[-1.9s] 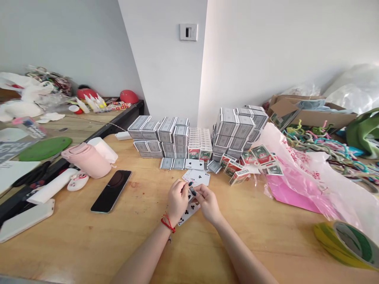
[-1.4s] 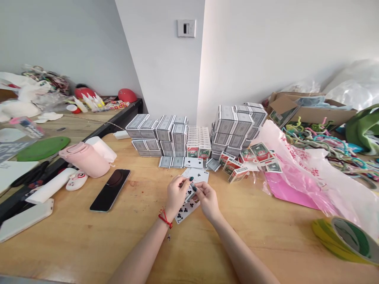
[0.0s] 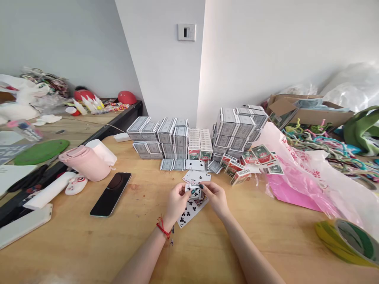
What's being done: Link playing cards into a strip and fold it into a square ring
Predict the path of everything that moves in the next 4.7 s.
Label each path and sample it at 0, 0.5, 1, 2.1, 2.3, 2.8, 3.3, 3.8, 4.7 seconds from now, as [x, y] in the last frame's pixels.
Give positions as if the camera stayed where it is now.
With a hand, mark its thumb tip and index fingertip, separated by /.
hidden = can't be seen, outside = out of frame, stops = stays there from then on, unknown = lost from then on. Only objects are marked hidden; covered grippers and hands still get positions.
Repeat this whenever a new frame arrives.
folded clubs playing card: [195, 192] [193, 198] [194, 192] [191, 197] [190, 197] [191, 198] stops
left hand: [193, 190]/[192, 187] [193, 189]/[195, 187] [191, 188]/[193, 188] [186, 191]/[188, 189] [186, 192]/[188, 190] [188, 186]/[188, 190] [189, 191]/[189, 195] stops
right hand: [202, 186]/[199, 185] [197, 191]/[195, 193] [201, 187]/[199, 187] [196, 192]/[194, 189] [195, 194]/[193, 192] [195, 192]/[194, 194] [195, 190]/[189, 197] [194, 195]/[188, 206] [192, 195]/[191, 203]

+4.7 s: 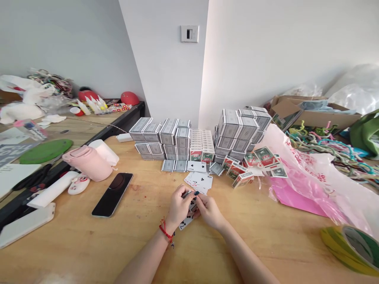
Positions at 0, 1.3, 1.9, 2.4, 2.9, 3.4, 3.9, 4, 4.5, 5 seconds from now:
folded clubs playing card: [192, 203] [194, 203] [192, 203] [194, 201] [195, 194] [197, 190] [195, 193] [195, 195] [196, 197] [198, 198]
left hand: [195, 192]/[193, 196] [195, 192]/[198, 197] [193, 190]/[194, 198] [194, 192]/[193, 197] [191, 189]/[191, 190] [191, 192]/[191, 181] [190, 192]/[191, 180] [189, 191]/[192, 184] [190, 191]/[193, 189] [190, 192]/[194, 188]
right hand: [193, 197]/[192, 205] [197, 197]/[205, 210] [195, 198]/[196, 209] [198, 196]/[194, 201] [196, 195]/[196, 196] [201, 193]/[199, 196] [201, 193]/[200, 199] [199, 194]/[198, 200] [200, 190]/[194, 191] [202, 189]/[196, 191]

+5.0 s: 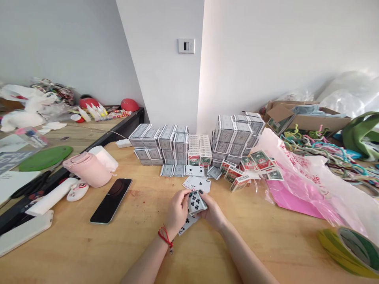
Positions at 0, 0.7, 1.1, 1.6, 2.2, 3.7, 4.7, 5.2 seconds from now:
folded clubs playing card: [197, 203] [196, 199] [195, 194] [195, 193] [194, 194] [197, 199] [200, 201] [199, 201]
left hand: [188, 197]/[192, 192] [186, 197]/[190, 190] [181, 193]/[182, 184] [193, 201]/[193, 199] [195, 203]/[192, 204] [197, 210]/[196, 210] [200, 211]/[197, 214] [201, 212]/[197, 214]
right hand: [200, 193]/[194, 196] [201, 193]/[195, 194] [203, 193]/[197, 189] [201, 194]/[196, 187] [198, 197]/[195, 188] [198, 195]/[199, 190] [199, 197]/[201, 193] [200, 199]/[202, 194]

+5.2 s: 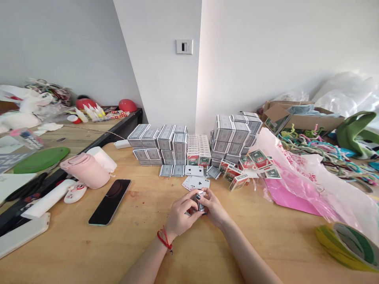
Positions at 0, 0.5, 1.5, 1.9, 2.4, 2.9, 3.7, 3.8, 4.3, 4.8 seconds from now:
folded clubs playing card: [199, 200] [199, 193] [195, 190] [197, 195] [195, 195] [193, 195] stops
left hand: [200, 212]/[196, 214] [190, 193]/[191, 196] [193, 201]/[190, 185] [198, 209]/[197, 190] [196, 205]/[194, 188] [189, 204]/[193, 187] [190, 203]/[193, 189] [189, 202]/[192, 189] [187, 196]/[191, 194] [189, 196]/[191, 196]
right hand: [199, 198]/[202, 193] [200, 199]/[208, 185] [199, 198]/[200, 183] [199, 202]/[199, 182] [202, 192]/[199, 182] [198, 195]/[191, 199] [197, 196]/[189, 197] [195, 198]/[189, 194] stops

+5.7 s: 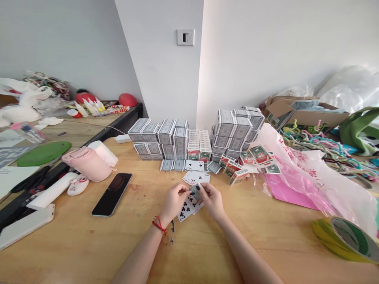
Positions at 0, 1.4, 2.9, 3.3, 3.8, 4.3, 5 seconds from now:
folded clubs playing card: [196, 192] [196, 193] [166, 165] stops
seven of clubs card: [186, 210] [186, 210] [186, 210] [186, 207] [183, 189] [186, 184] hidden
left hand: [190, 191]/[188, 194] [196, 192]/[191, 201] [172, 164]/[170, 174] [190, 222]/[188, 194] [177, 193]/[183, 183] [182, 185]/[187, 179] [173, 171]/[177, 164]
right hand: [200, 188]/[197, 189] [203, 188]/[203, 192] [207, 182]/[205, 186] [212, 179]/[211, 182] [204, 180]/[205, 176] [197, 188]/[195, 180] [210, 183]/[208, 182]

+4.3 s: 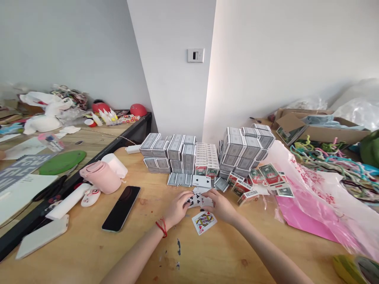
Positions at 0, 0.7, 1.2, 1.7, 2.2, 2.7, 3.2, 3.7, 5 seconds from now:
linked gray-backed folded cards: [186, 180] [186, 181] [186, 183] [185, 182] [188, 182] [192, 181] [192, 182] [196, 187] [199, 184]
gray-backed folded card: [221, 184] [221, 184] [221, 184] [217, 194] [210, 185] [203, 180] [202, 180] [205, 187] [217, 189]
left hand: [189, 203]/[195, 196] [181, 186]/[185, 179] [180, 187]/[184, 183] [176, 187]/[181, 177] [186, 189]/[194, 178] [192, 191]/[198, 178] [193, 191]/[197, 179] [198, 198]/[202, 186] [195, 189]/[194, 178]
right hand: [204, 208]/[203, 198] [218, 203]/[217, 202] [226, 208]/[213, 201] [218, 204]/[222, 196] [212, 199]/[210, 181] [204, 192]/[205, 178] [202, 190]/[205, 178] [200, 198]/[202, 183] [215, 193]/[218, 180]

